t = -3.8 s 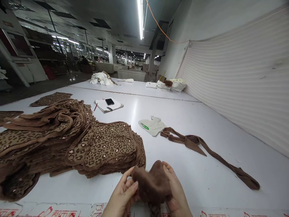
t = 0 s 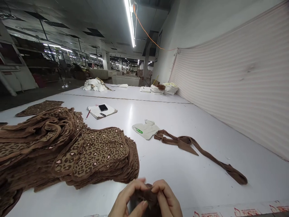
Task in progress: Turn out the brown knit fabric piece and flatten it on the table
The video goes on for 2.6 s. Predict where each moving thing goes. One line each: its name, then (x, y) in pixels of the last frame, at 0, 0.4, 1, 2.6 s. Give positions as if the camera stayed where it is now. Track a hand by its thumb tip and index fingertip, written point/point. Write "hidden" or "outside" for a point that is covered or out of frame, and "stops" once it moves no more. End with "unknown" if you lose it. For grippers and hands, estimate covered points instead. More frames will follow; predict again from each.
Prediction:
brown knit fabric piece: (145, 201) (143, 202) (144, 203) (149, 183)
left hand: (147, 200)/(147, 194) (142, 198)/(142, 197) (124, 210)/(126, 201) (140, 194)/(141, 188)

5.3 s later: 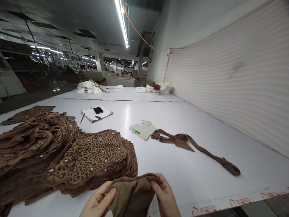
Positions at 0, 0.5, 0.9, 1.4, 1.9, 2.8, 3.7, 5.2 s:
brown knit fabric piece: (133, 196) (132, 199) (129, 199) (136, 204) (150, 196) (156, 191) (156, 188) (160, 180)
left hand: (116, 186)/(117, 181) (111, 181)/(114, 177) (109, 184)/(110, 185) (111, 185)/(114, 191) (129, 185)/(129, 189) (166, 213)/(169, 200) (139, 179)/(139, 170) (156, 209)/(152, 183)
right hand: (152, 180)/(149, 178) (154, 178)/(151, 180) (155, 180)/(153, 177) (160, 178)/(160, 188) (168, 173)/(167, 178) (170, 167)/(168, 168) (168, 172)/(166, 169) (170, 190)/(170, 174)

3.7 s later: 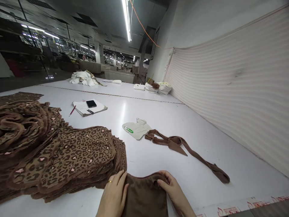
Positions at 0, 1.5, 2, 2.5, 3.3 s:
brown knit fabric piece: (144, 196) (149, 186) (147, 184) (150, 191) (151, 177)
left hand: (126, 184)/(128, 173) outside/(140, 188) (131, 209)/(133, 200) (126, 199)/(130, 199) (148, 197)/(151, 184)
right hand: (158, 179)/(157, 175) (159, 197)/(160, 180) (166, 205)/(165, 204) (169, 205)/(172, 206) (155, 194)/(157, 182)

